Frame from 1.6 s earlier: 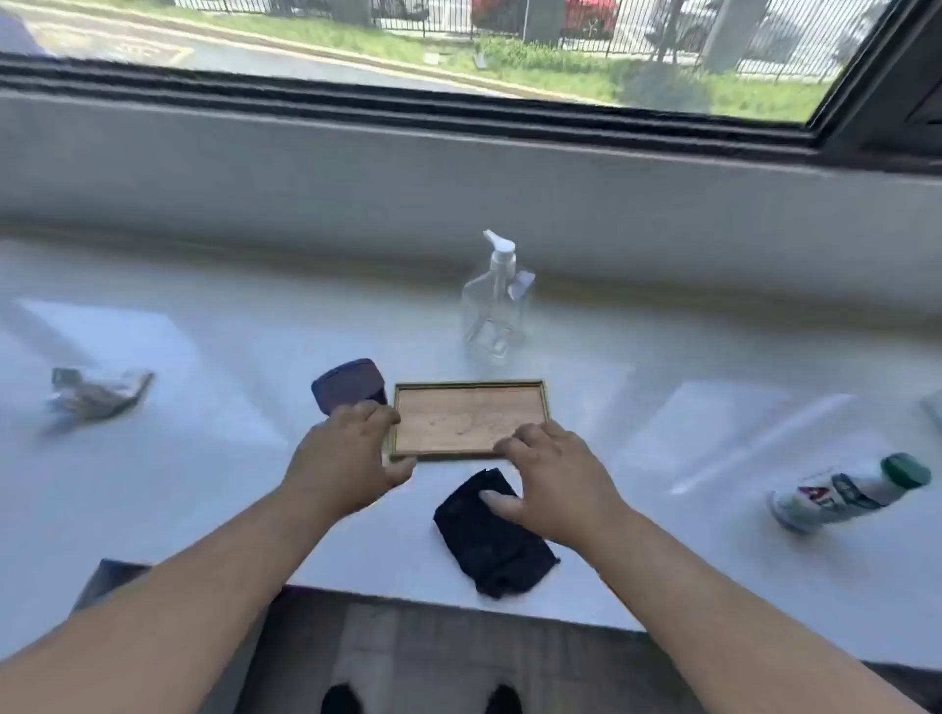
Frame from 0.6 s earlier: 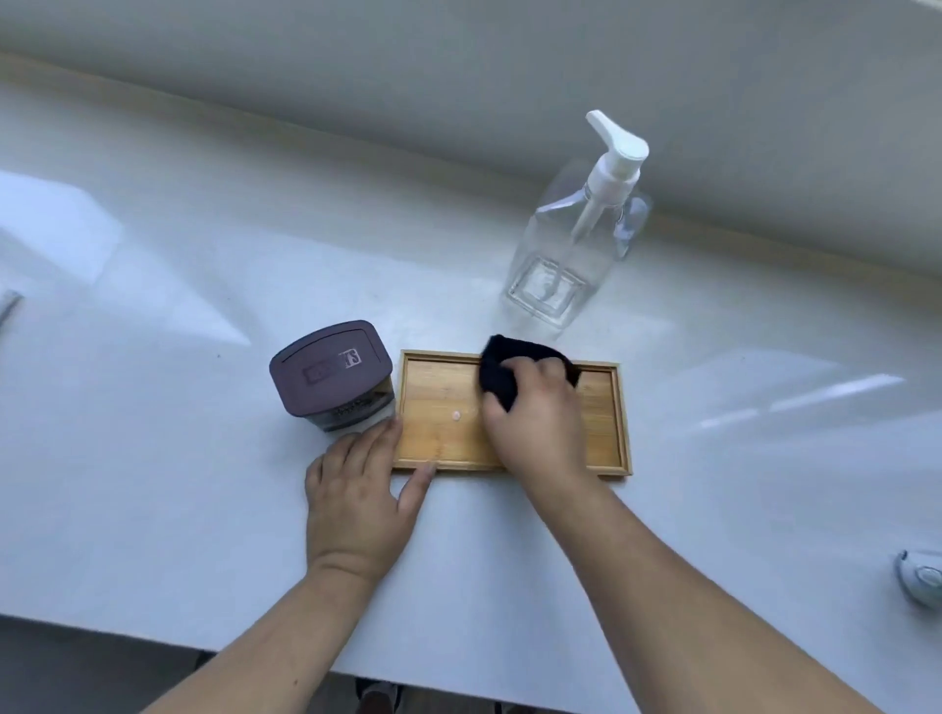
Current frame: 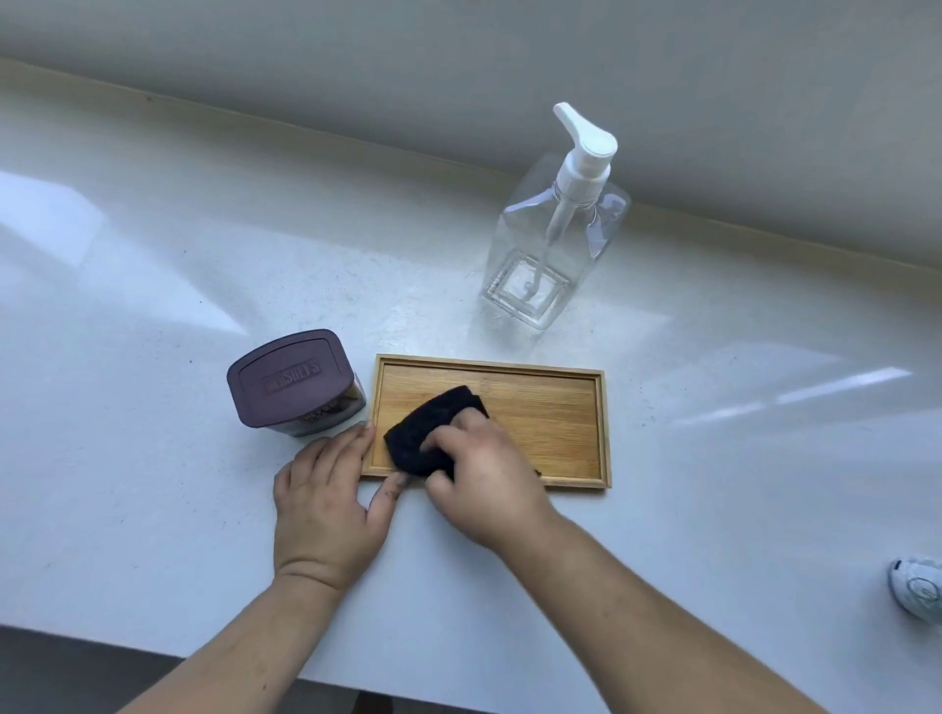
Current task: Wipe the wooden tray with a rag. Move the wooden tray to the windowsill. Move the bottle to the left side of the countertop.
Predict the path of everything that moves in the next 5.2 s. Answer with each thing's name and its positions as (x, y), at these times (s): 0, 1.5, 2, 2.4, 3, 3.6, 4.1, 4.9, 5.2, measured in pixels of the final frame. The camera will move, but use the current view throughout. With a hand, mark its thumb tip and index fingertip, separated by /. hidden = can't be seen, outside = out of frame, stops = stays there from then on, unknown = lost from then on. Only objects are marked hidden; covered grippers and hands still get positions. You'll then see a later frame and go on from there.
wooden tray: (490, 421) (503, 428) (804, 376) (888, 311) (832, 290) (816, 283) stops
black rag: (431, 430) (468, 555) stops
white bottle with green cap: (918, 587) (918, 587) (918, 587) (918, 587) (918, 587) (918, 587) outside (728, 474) outside
left hand: (394, 472)/(363, 434) (409, 461)/(402, 436) (775, 397)/(752, 387) (898, 313)/(863, 314) (840, 278)/(808, 281) (876, 389)/(854, 350) outside outside/(851, 481) unknown
right hand: (440, 477)/(426, 455) (647, 426)/(619, 433) outside outside outside outside outside (777, 540)/(747, 498) outside

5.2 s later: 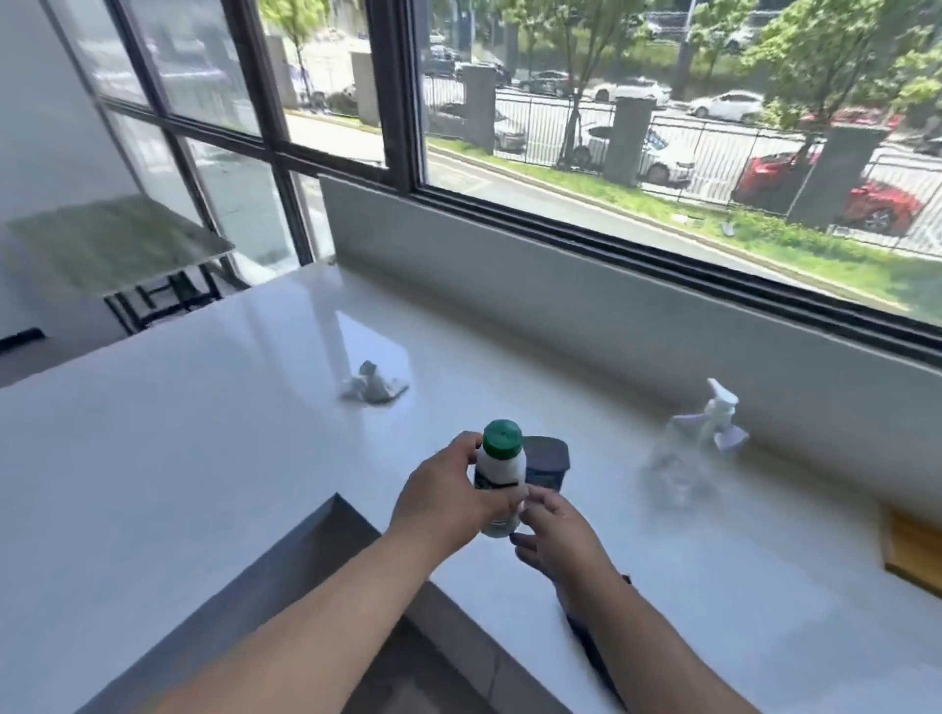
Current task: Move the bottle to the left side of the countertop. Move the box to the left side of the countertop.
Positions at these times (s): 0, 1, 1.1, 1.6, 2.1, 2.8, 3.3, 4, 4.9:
white bottle with green cap: (500, 476) outside outside outside outside stops
small box with purple lid: (545, 462) (545, 462) (545, 462) (545, 462) (545, 462) (545, 462) (544, 470) (224, 438) (57, 554)
left hand: (530, 490)/(503, 451) outside outside outside outside/(3, 535) (485, 470)/(482, 425) (543, 467)/(535, 435) (218, 431)/(189, 420) (38, 545)/outside
right hand: (521, 515)/(510, 496) outside outside outside (70, 499)/(117, 485) (548, 469)/(561, 462) (554, 481)/(547, 470) (233, 449)/(233, 442) (51, 543)/(66, 534)

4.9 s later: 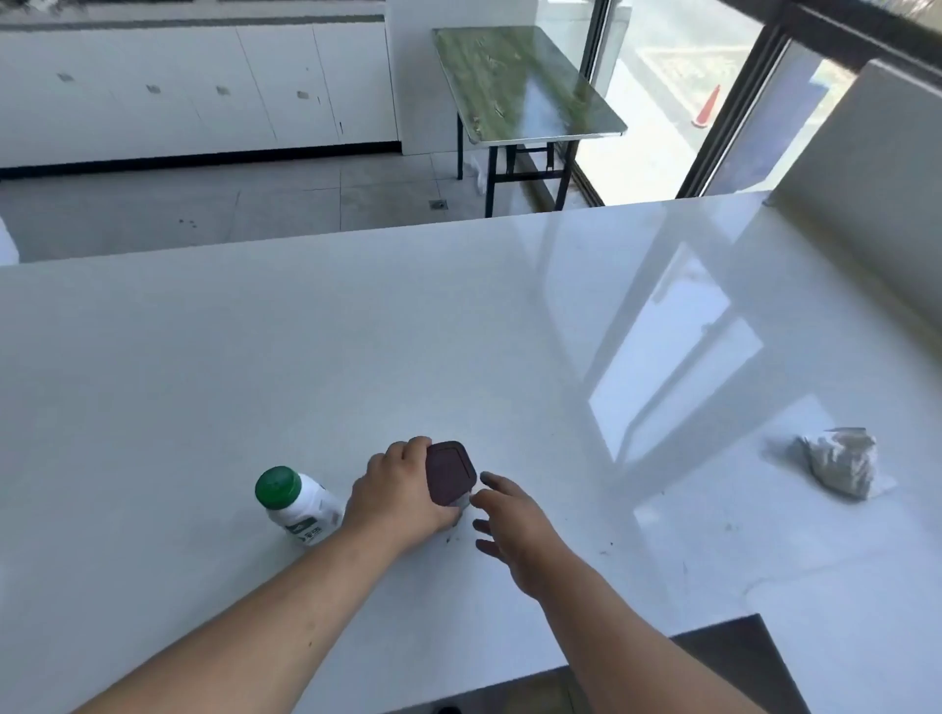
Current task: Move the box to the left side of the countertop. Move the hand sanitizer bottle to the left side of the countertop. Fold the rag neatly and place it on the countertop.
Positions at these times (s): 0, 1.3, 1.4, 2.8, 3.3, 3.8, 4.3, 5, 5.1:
small box with purple lid: (449, 476) hidden hidden (406, 473) (406, 473) (406, 473) hidden hidden hidden
clear pump sanitizer bottle: hidden outside outside (585, 388) (550, 393) (589, 420) hidden hidden hidden
left hand: (470, 499)/(429, 441) outside outside (610, 428)/(532, 342) (571, 439)/(503, 357) (774, 589)/(745, 538) outside outside outside
right hand: (477, 501)/(476, 478) outside outside (583, 458)/(576, 438) (559, 453)/(567, 440) (878, 609)/(872, 586) outside outside outside

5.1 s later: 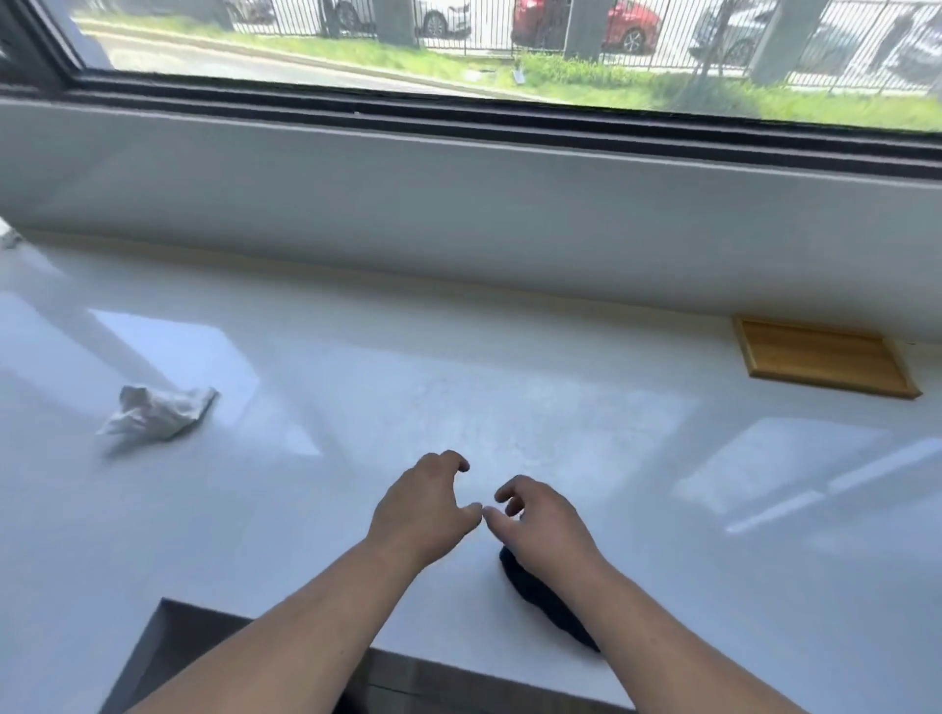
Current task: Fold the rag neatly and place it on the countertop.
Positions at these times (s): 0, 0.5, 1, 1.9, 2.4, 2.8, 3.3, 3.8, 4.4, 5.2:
black rag: (540, 596) (548, 577) (569, 484) (591, 290) (596, 314) (586, 269) (603, 299) (653, 300) (650, 320) (580, 435)
left hand: (479, 502)/(463, 463) (460, 510)/(455, 475) (553, 477)/(554, 465) (558, 271)/(555, 291) (591, 161)/(612, 191) (534, 118)/(575, 144) (488, 255)/(500, 267) (545, 265)/(543, 254) (679, 242)/(674, 253) (561, 409)/(557, 393)
right hand: (485, 507)/(496, 500) (539, 545)/(569, 524) (600, 447)/(608, 440) (654, 177)/(648, 165) (650, 353)/(594, 404) (672, 278)/(633, 285) (730, 279)/(744, 236) (779, 268)/(789, 278) (658, 289)/(657, 260) (625, 424)/(615, 397)

